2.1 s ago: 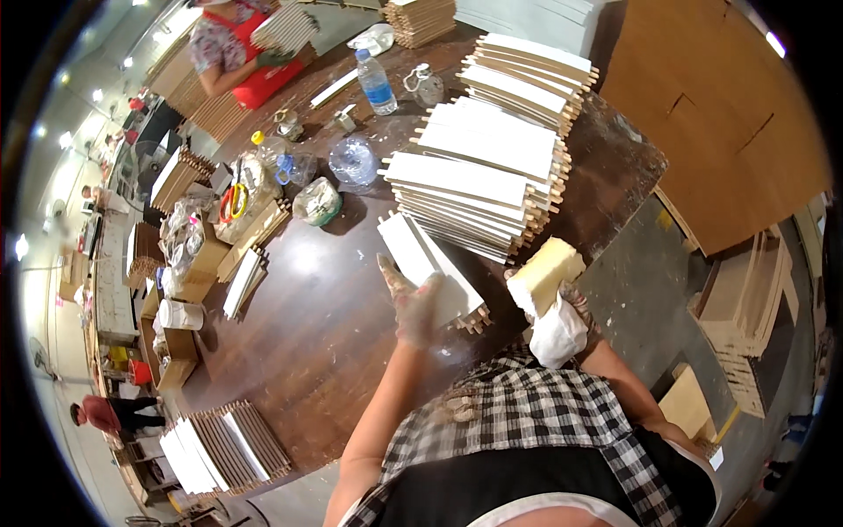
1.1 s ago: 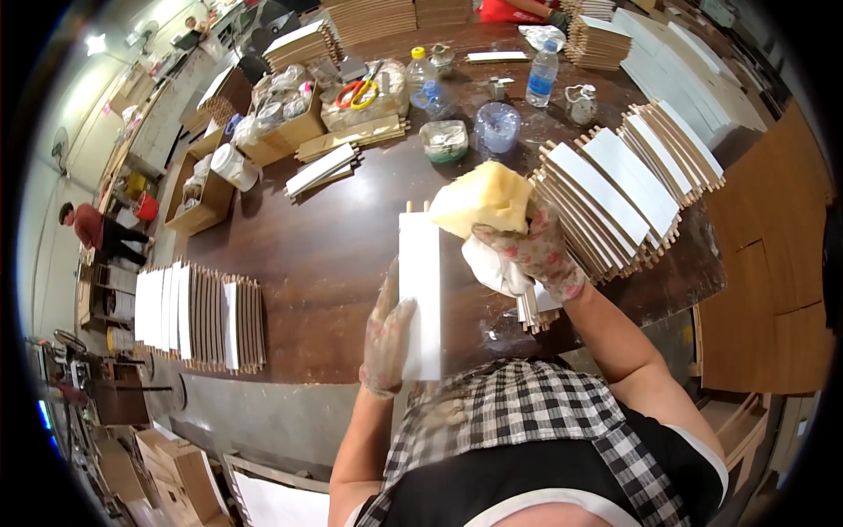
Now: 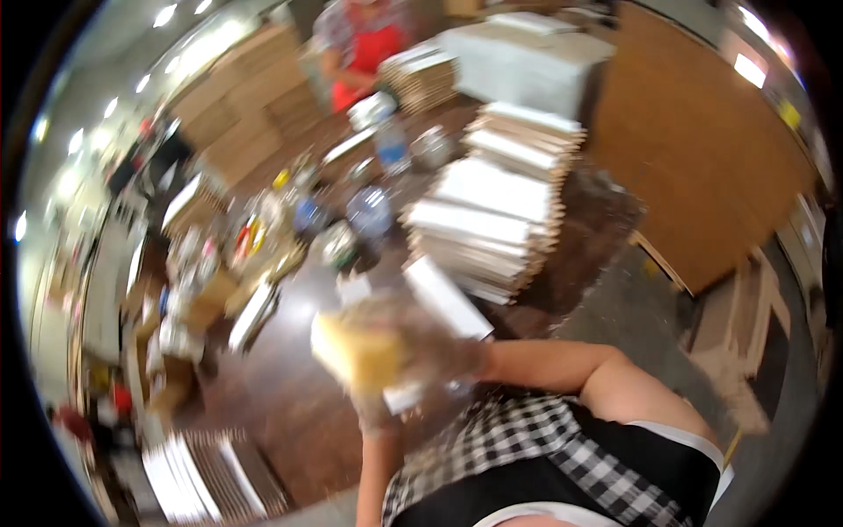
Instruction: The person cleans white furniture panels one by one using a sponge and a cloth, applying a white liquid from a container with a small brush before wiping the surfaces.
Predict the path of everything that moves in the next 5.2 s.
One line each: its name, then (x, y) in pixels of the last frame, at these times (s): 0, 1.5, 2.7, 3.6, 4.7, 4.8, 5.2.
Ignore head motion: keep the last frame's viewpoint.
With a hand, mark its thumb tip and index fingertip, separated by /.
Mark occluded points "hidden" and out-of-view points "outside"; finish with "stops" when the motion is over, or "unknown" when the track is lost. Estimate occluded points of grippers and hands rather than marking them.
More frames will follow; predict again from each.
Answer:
yellow sponge: (356, 353) (597, 352) (356, 418) (342, 398) (358, 414) (367, 405) (359, 405)
white cloth: hidden (520, 402) (373, 454) (354, 427) (372, 438) stops
white panel with dowels: (382, 356) hidden (312, 395) (315, 385) stops
left hand: (349, 354)/(368, 342) (544, 344)/(552, 332) (293, 384)/(286, 359) (297, 372)/(289, 352) (304, 375)/(294, 352) stops
right hand: (372, 367)/(355, 320) (578, 379)/(594, 341) (372, 441)/(359, 396) (353, 417)/(339, 375) (374, 440)/(356, 393) (377, 434)/(362, 383) (372, 432)/(354, 389)

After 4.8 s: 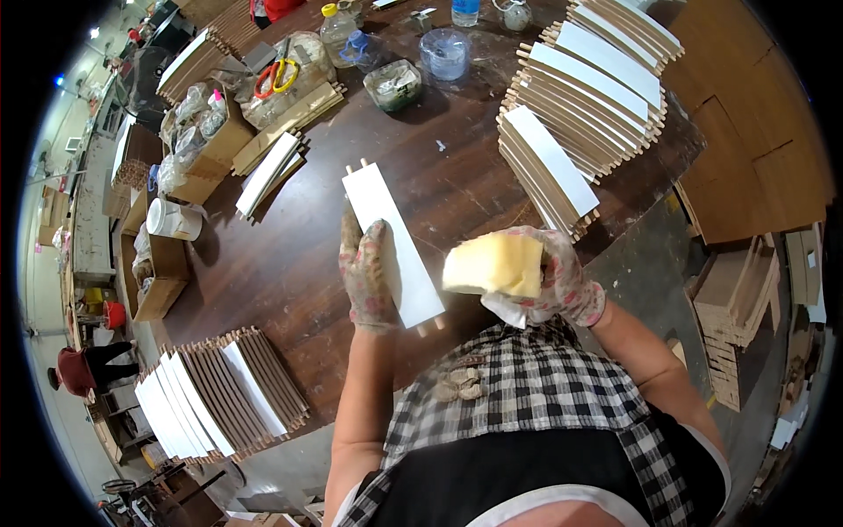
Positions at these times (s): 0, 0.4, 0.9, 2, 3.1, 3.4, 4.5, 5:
yellow sponge: (494, 266) (491, 263) (477, 283) (497, 289) (471, 214) (451, 128) (459, 120) (351, 322)
white cloth: (508, 310) (510, 312) (503, 323) (526, 327) (470, 305) (457, 223) (455, 227) (454, 176)
white panel with dowels: (394, 245) (396, 241) (396, 236) (400, 236) (381, 225) (409, 234) (379, 235) (410, 235)
left hand: (380, 225)/(353, 195) (386, 222)/(360, 189) (387, 214)/(361, 183) (385, 216)/(364, 184) (359, 210)/(387, 198) (376, 220)/(396, 198) (350, 221)/(372, 198) (391, 260)/(390, 239)
right hand: (498, 310)/(497, 231) (499, 307)/(493, 236) (502, 314)/(475, 263) (516, 309)/(492, 264) (461, 262)/(463, 198) (457, 186)/(464, 119) (469, 221)/(446, 170) (369, 336)/(339, 271)

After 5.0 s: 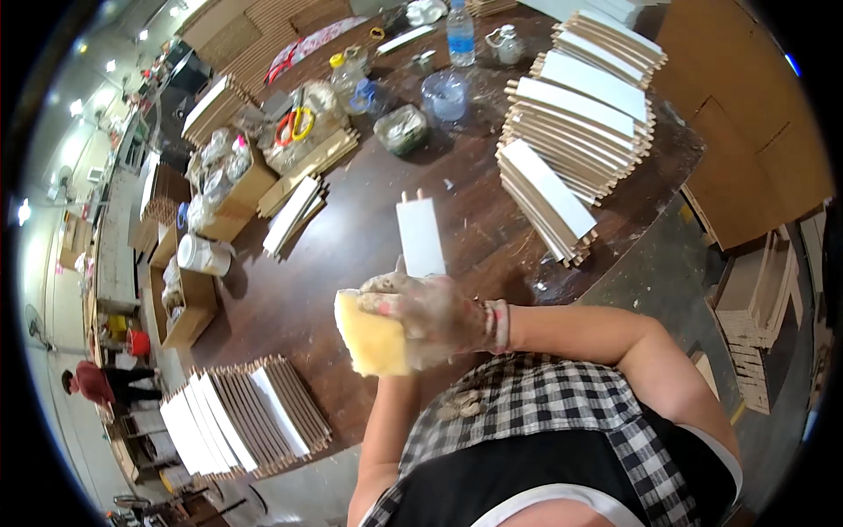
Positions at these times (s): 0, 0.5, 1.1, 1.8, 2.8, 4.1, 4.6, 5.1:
yellow sponge: (371, 336) (457, 106) (445, 199) (427, 187) (649, 190) (566, 266) (557, 188) (535, 253)
white cloth: (458, 208) (457, 175) (453, 265) (442, 250) (630, 257) (580, 308) (562, 251) (550, 303)
white panel with dowels: (425, 263) (414, 294) (390, 303) (352, 360) (279, 409) stops
white panel with dowels: (549, 187) (549, 187) (549, 187) (549, 187) (549, 187) (499, 255) (488, 272) (477, 250)
left hand: (411, 288)/(411, 269) (399, 282)/(412, 257) (366, 292)/(400, 266) (358, 343)/(320, 327) (479, 235)/(473, 214) (481, 227)/(504, 226) (468, 242)/(494, 244) (451, 219)/(475, 220)
right hand: (387, 350)/(361, 291) (451, 134)/(463, 100) (450, 238)/(444, 209) (447, 201)/(431, 184) (649, 215)/(647, 196) (573, 297)/(568, 243) (555, 213)/(557, 181) (530, 292)/(530, 271)

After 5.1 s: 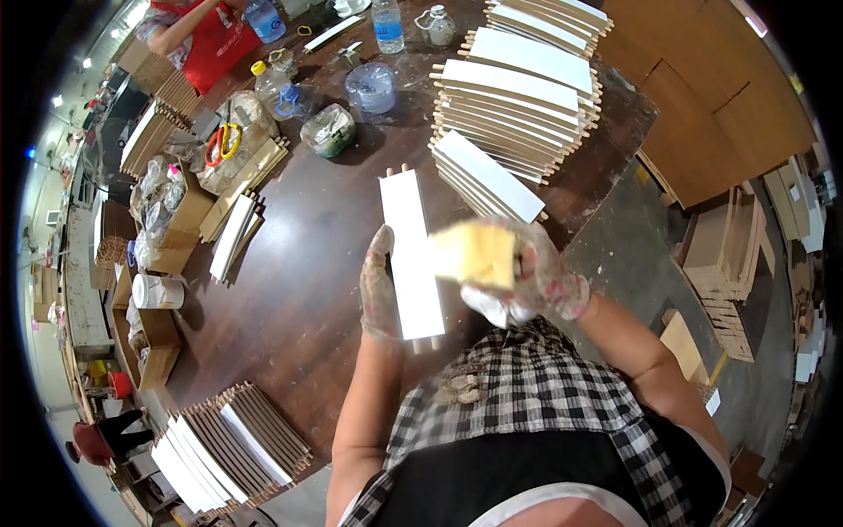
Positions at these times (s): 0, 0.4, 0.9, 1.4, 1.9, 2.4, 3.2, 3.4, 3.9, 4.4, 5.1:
yellow sponge: (472, 254) (489, 314) (411, 232) (435, 246) (531, 198) (502, 248) (456, 158) (432, 222) (535, 199) (511, 154) (489, 294)
white cloth: (495, 307) (523, 352) (492, 336) (458, 319) (519, 280) (503, 310) (471, 228) (459, 281) (533, 278) (487, 247) (513, 343)
white panel with dowels: (412, 254) (410, 243) (443, 297) (387, 231) (382, 261) (389, 262) (406, 288) (394, 276) (381, 255) (439, 296) (400, 271)
left hand: (379, 226)/(406, 222) (378, 223)/(403, 219) (412, 259)/(447, 234) (377, 233)/(392, 209) (369, 272)/(381, 250) (387, 258)/(369, 226) (394, 274)/(396, 254) (373, 265)/(385, 247) (350, 245)/(378, 217) (477, 324)/(480, 294) (382, 251)/(373, 228)
right hand: (472, 296)/(467, 277) (529, 317)/(488, 279) (413, 265)/(409, 217) (461, 295)/(445, 233) (531, 233)/(533, 199) (508, 288)/(503, 230) (451, 196)/(456, 153) (438, 267)/(433, 210) (536, 225)/(531, 185) (513, 196)/(498, 164) (506, 337)/(493, 265)

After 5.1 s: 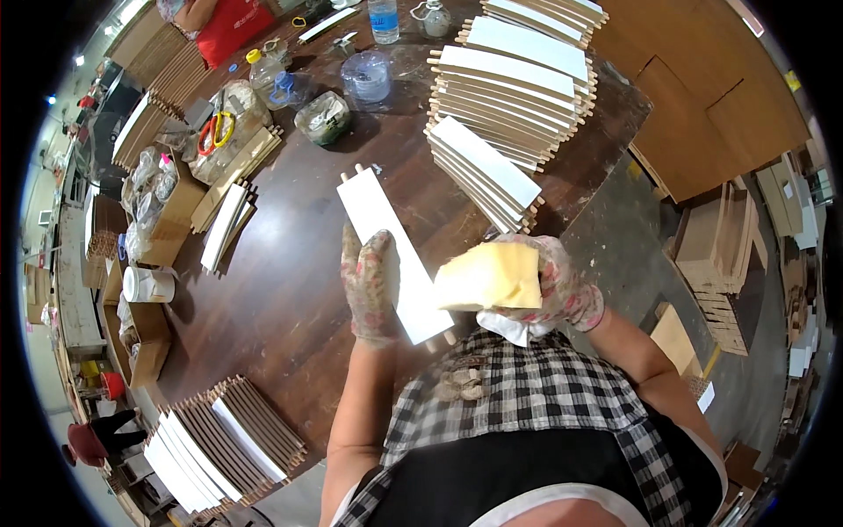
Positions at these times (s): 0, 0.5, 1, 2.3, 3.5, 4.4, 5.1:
yellow sponge: (489, 277) (505, 266) (489, 276) (479, 278) (438, 161) (441, 211) (599, 136)
white cloth: (514, 327) (525, 324) (505, 320) (509, 329) (460, 255) (471, 281) (575, 214)
white panel with dowels: (396, 256) (402, 252) (394, 253) (394, 247) (359, 245) (217, 414) (236, 441)
left hand: (378, 234)/(368, 212) (387, 238)/(370, 211) (368, 235)/(370, 212) (377, 228)/(367, 202) (334, 231)/(360, 206) (241, 387)/(212, 379) (395, 222)/(382, 196)
right hand: (507, 321)/(492, 247) (508, 317)/(495, 243) (517, 312)/(492, 250) (492, 316)/(484, 254) (451, 223)/(435, 173) (478, 205)/(448, 208) (601, 157)/(596, 133)

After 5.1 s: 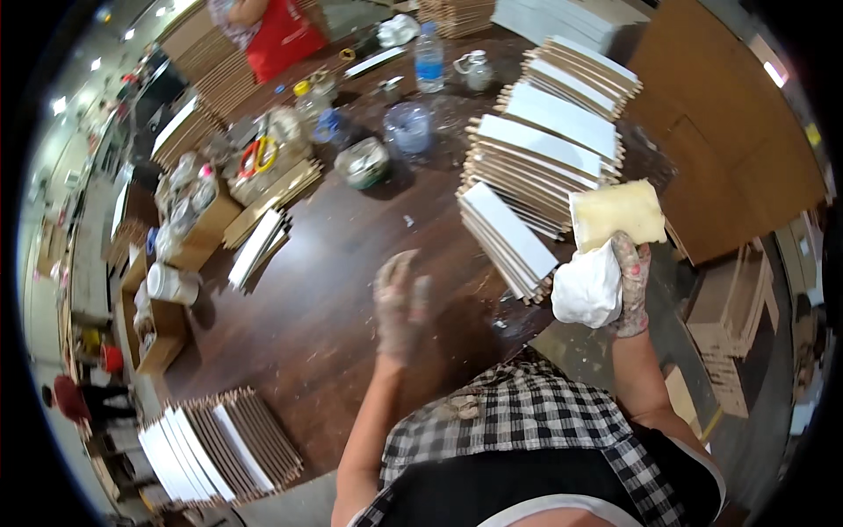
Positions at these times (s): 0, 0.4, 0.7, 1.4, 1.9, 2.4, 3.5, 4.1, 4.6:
yellow sponge: (616, 215) (635, 260) (589, 252) (475, 258) (475, 349) (511, 232) (519, 208) (504, 253) (495, 221)
white cloth: (586, 287) (604, 317) (566, 315) (494, 315) (501, 384) (513, 307) (517, 276) (501, 335) (484, 299)
white panel with dowels: (511, 228) (495, 232) (440, 282) (437, 341) (401, 300) (430, 324) (423, 326) (461, 364) (449, 349)
left hand: (421, 278)/(413, 252) (515, 258)/(544, 241) (414, 246)/(424, 221) (427, 325)/(416, 294) (398, 288)/(386, 261) (434, 314)/(397, 267) (413, 296)/(428, 282) (464, 334)/(470, 318) (464, 321)/(460, 313)
right hand: (616, 236)/(615, 211) (629, 279)/(636, 257) (591, 273)/(587, 250) (469, 294)/(468, 256) (494, 378)/(475, 337) (503, 271)/(507, 232) (527, 240)/(524, 197) (521, 295)/(517, 258) (494, 248)/(494, 227)

